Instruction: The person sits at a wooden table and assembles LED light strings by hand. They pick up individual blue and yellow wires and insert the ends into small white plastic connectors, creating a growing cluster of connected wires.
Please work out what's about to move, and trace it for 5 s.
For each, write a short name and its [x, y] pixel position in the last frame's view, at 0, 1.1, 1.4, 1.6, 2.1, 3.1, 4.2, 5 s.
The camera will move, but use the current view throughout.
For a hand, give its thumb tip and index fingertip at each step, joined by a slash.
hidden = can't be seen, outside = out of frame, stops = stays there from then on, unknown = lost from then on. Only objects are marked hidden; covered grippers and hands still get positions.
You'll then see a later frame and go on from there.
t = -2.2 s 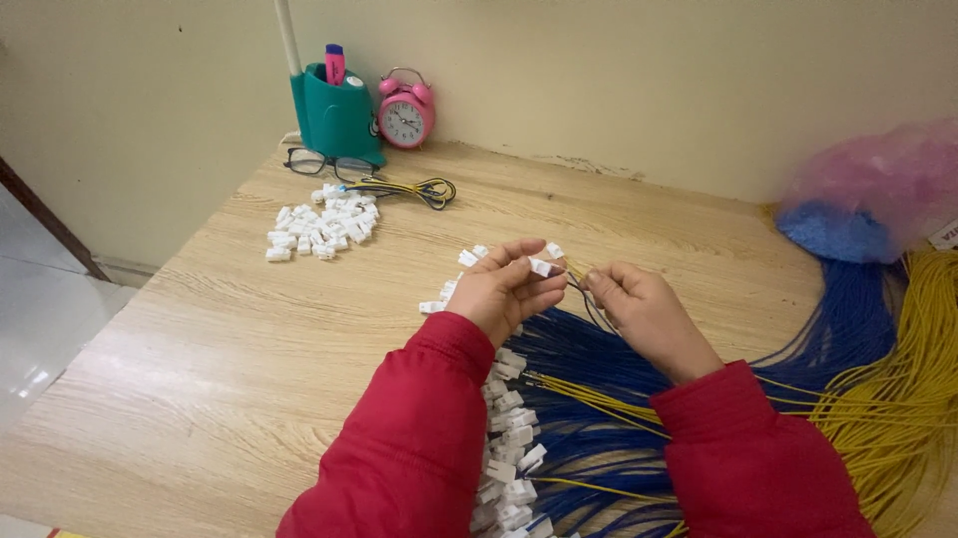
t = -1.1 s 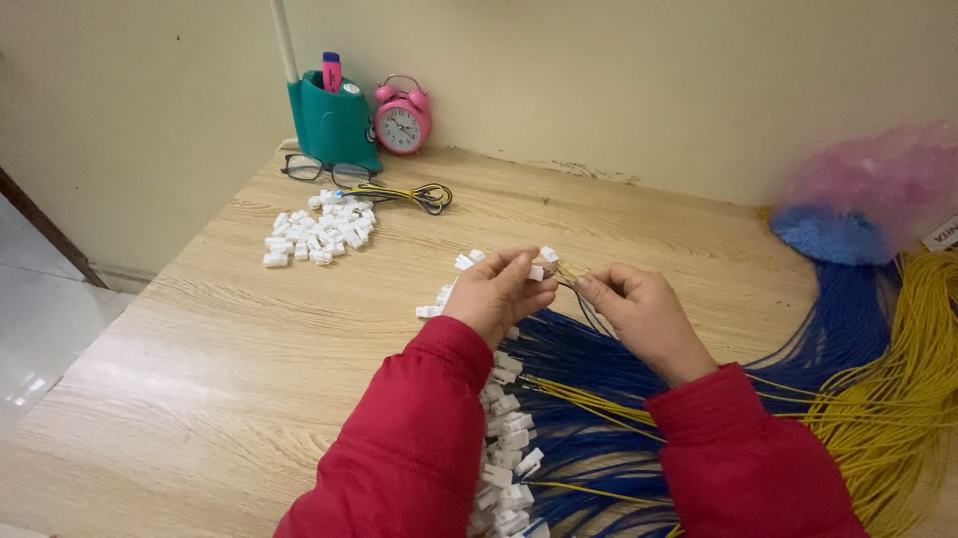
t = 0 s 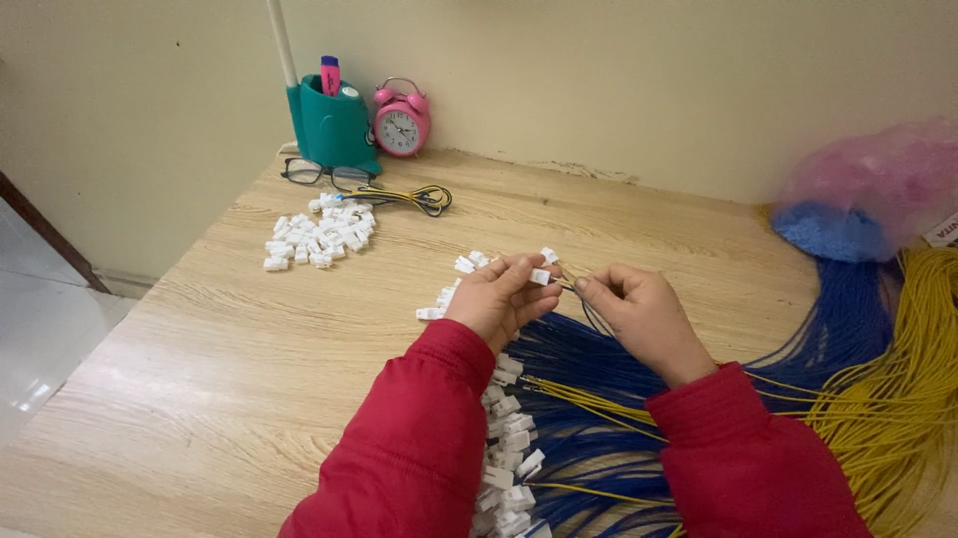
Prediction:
blue wire with white connector: [578, 297] [604, 259] [581, 272] stops
yellow wire: [567, 282] [624, 271] [628, 270] [625, 274] [609, 286] stops
blue wire with white connector: hidden hidden hidden hidden [538, 307] [543, 243] [540, 265] [551, 261]
yellow wire: hidden hidden hidden hidden hidden hidden [566, 396] [567, 347]
left hand: [529, 259]/[543, 259] [508, 253]/[507, 238] [498, 252]/[496, 236] [480, 247]/[475, 229] [455, 243]/[452, 232] [473, 238]/[459, 228] [488, 238]/[492, 227] [498, 238]/[498, 230]
right hand: [583, 283]/[581, 293] [632, 290]/[640, 276] [642, 297]/[649, 286] [642, 302]/[644, 290] [554, 307]/[551, 299] [591, 282]/[583, 293] [575, 412]/[596, 401] [590, 360]/[593, 365]

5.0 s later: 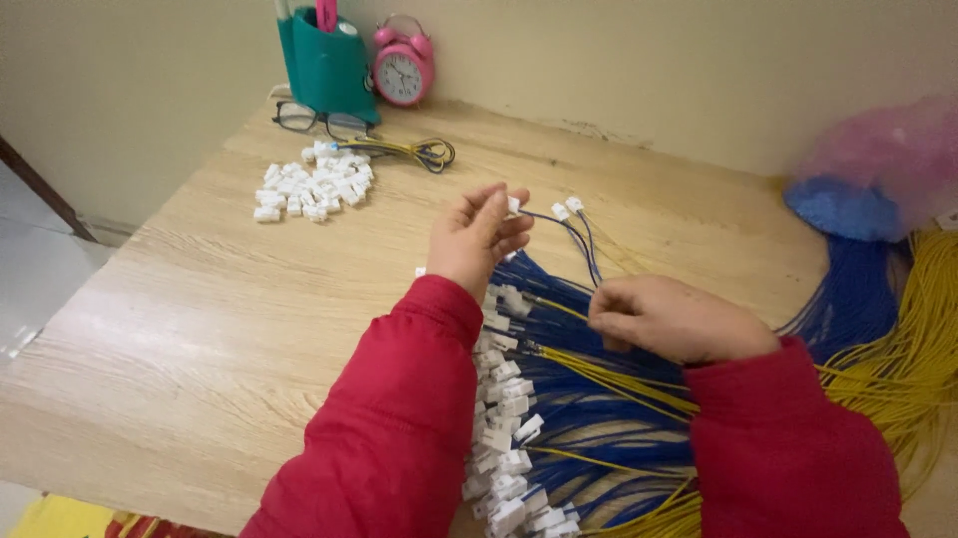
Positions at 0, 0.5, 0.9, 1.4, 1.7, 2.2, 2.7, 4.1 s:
blue wire with white connector: [557, 221] [583, 233] [589, 240] [590, 242] [589, 240] [590, 240] [591, 241] [586, 250]
yellow wire: [569, 311] [610, 231] [606, 232] [605, 238] [605, 237] [603, 238] [600, 238] [594, 246]
left hand: [502, 195]/[503, 186] [530, 214]/[535, 201] [533, 220]/[542, 207] [534, 218]/[543, 209] [533, 218]/[542, 209] [535, 221]/[543, 211] [539, 224]/[546, 213] [545, 233]/[554, 223]
right hand: [592, 325]/[594, 330] [635, 242]/[628, 245] [627, 240]/[622, 231] [630, 243]/[623, 240] [632, 245]/[625, 250] [627, 241]/[617, 249] [626, 246]/[617, 251] [612, 249]/[609, 256]

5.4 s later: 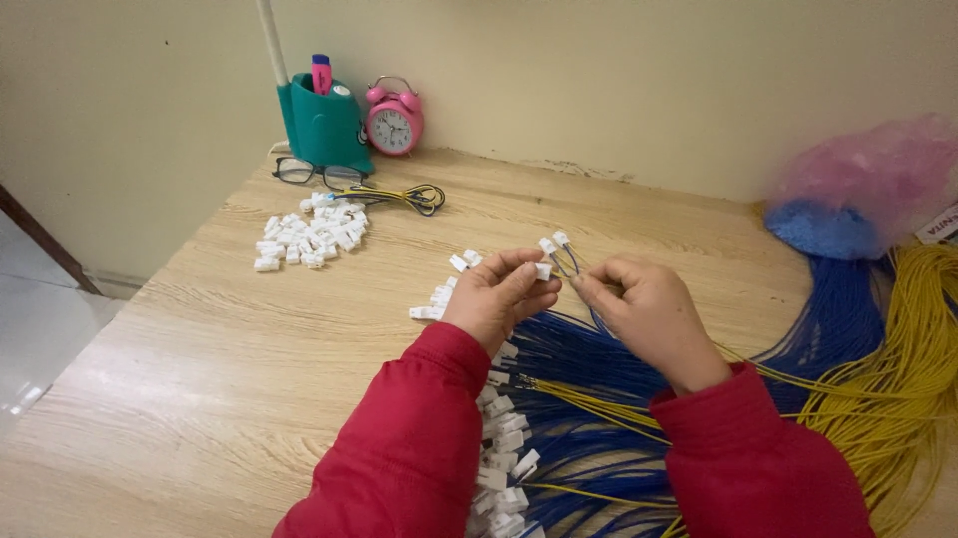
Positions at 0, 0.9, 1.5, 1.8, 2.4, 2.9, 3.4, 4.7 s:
blue wire with white connector: [578, 290] [585, 250] stops
yellow wire: [569, 276] [605, 262] stops
blue wire with white connector: hidden hidden [537, 308] [542, 253] [547, 268] [550, 273] [551, 274] [565, 280]
yellow wire: hidden hidden hidden hidden hidden [554, 386] [557, 382] [570, 277]
left hand: [535, 267]/[541, 255] [490, 248]/[485, 233] [474, 249]/[467, 229] [452, 238]/[444, 215] [499, 243]/[502, 234] [498, 238]/[507, 237] [500, 238]/[506, 240] [519, 248]/[525, 249]
right hand: [579, 281]/[578, 284] [636, 285]/[649, 265] [559, 314]/[555, 310] [586, 286]/[580, 283] [581, 289]/[579, 281] [567, 390]/[576, 382] [569, 392]/[579, 387] [594, 280]/[595, 304]

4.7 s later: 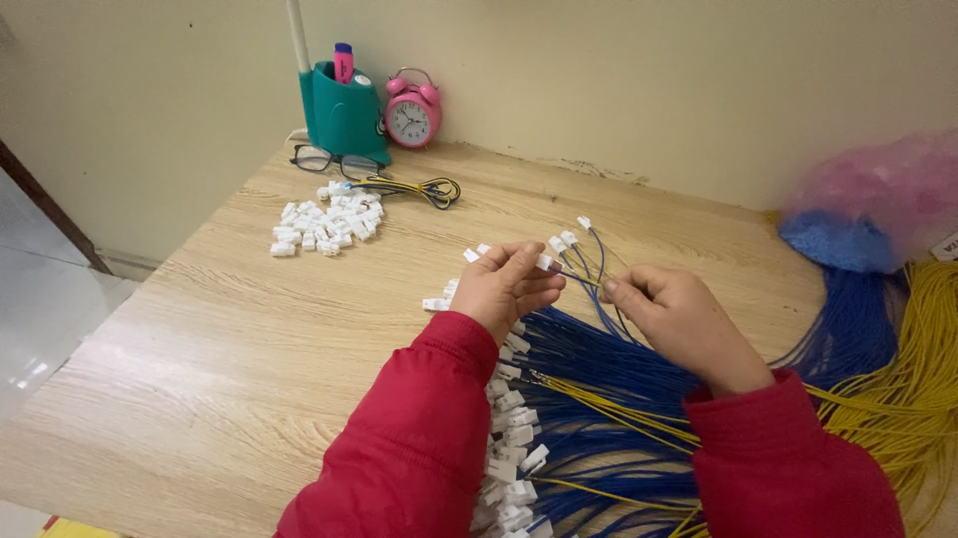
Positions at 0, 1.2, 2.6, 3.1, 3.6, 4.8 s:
blue wire with white connector: [581, 279] [588, 290] [591, 299] [585, 291] stops
left hand: [536, 246]/[541, 247] [547, 256]/[549, 257] [551, 260]/[558, 260] stops
right hand: [611, 281]/[611, 305] [611, 291]/[608, 306] [594, 288]/[590, 288] [591, 286]/[586, 286] [594, 289]/[594, 294] [593, 289]/[595, 288]

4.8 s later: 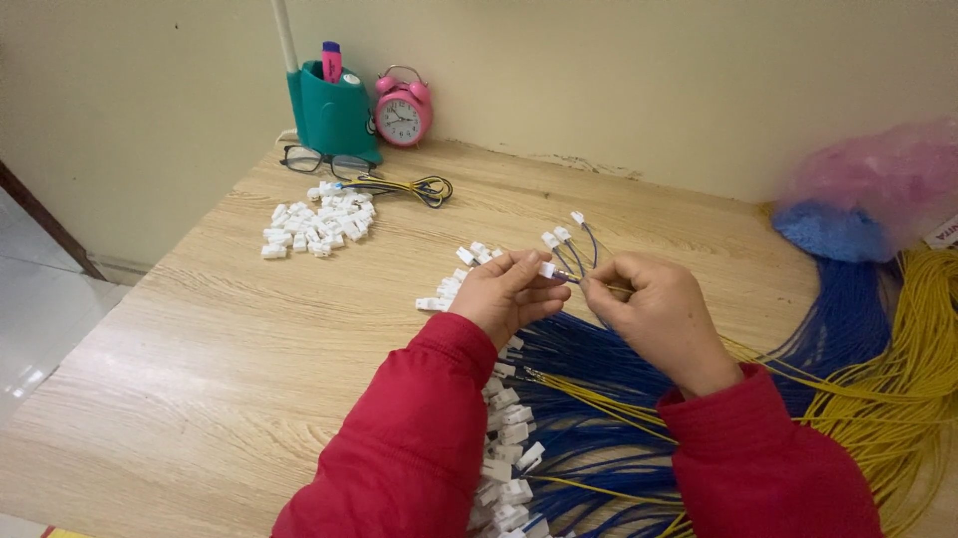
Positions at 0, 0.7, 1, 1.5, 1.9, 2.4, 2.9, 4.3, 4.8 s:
blue wire with white connector: [575, 282] [575, 287] [577, 291] [604, 236] [596, 259] [596, 259] [596, 259] hidden hidden
yellow wire: [573, 278] [572, 279] [574, 277] [620, 245] [627, 274] hidden hidden hidden hidden
blue wire with white connector: hidden hidden hidden hidden hidden [544, 305] [541, 304] [560, 261] [552, 258]
left hand: [539, 255]/[549, 257] [550, 263]/[556, 264] [555, 263]/[559, 265] [521, 243]/[514, 231] [518, 242]/[513, 230] [497, 238]/[493, 226] [486, 241]/[483, 226] [505, 238]/[509, 223] [501, 241]/[503, 225]
right hand: [586, 284]/[588, 284] [580, 288]/[582, 289] [581, 282]/[579, 279] [641, 280]/[649, 265] [652, 280]/[662, 262] [568, 319]/[564, 313] [559, 313]/[558, 314] [601, 277]/[598, 284] [575, 385]/[573, 379]

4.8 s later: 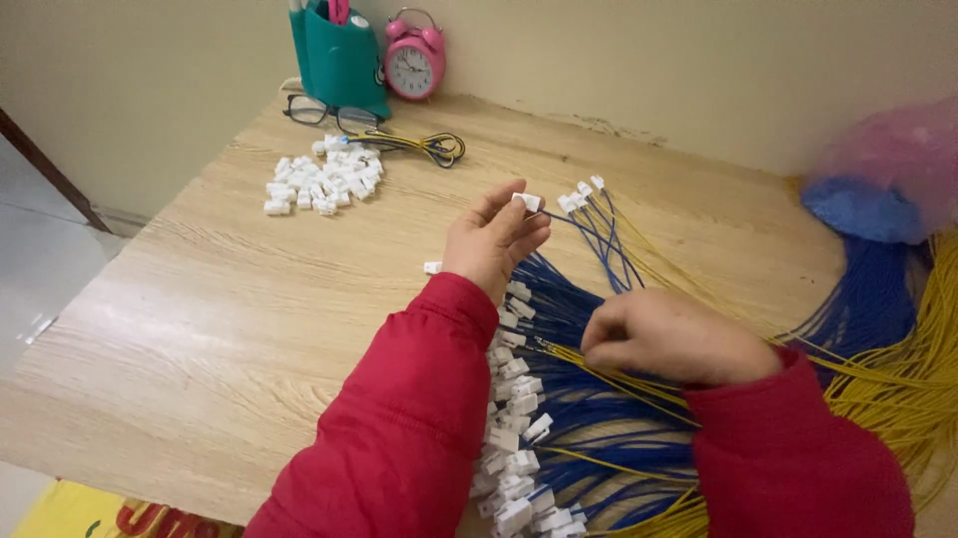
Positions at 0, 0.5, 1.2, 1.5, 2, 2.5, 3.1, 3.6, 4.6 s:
blue wire with white connector: [572, 223] [576, 224] [597, 251] stops
yellow wire: [569, 353] [570, 355] [609, 226] [608, 236] [604, 236] [602, 236] [602, 240] [599, 240] [591, 235]
left hand: [519, 203]/[521, 185] [523, 202]/[525, 186] [553, 220]/[558, 205] [550, 220]/[556, 206] [554, 221]/[560, 208] [551, 222]/[561, 210] [554, 226]/[563, 213] [558, 228]/[564, 216] [555, 225]/[559, 207]
right hand: [591, 356]/[588, 349] [589, 364]/[604, 364] [634, 235]/[630, 231] [628, 245]/[630, 241] [624, 247]/[626, 244] [624, 246]/[629, 244] [619, 250]/[625, 250] [615, 249]/[616, 250] [609, 241]/[603, 237]

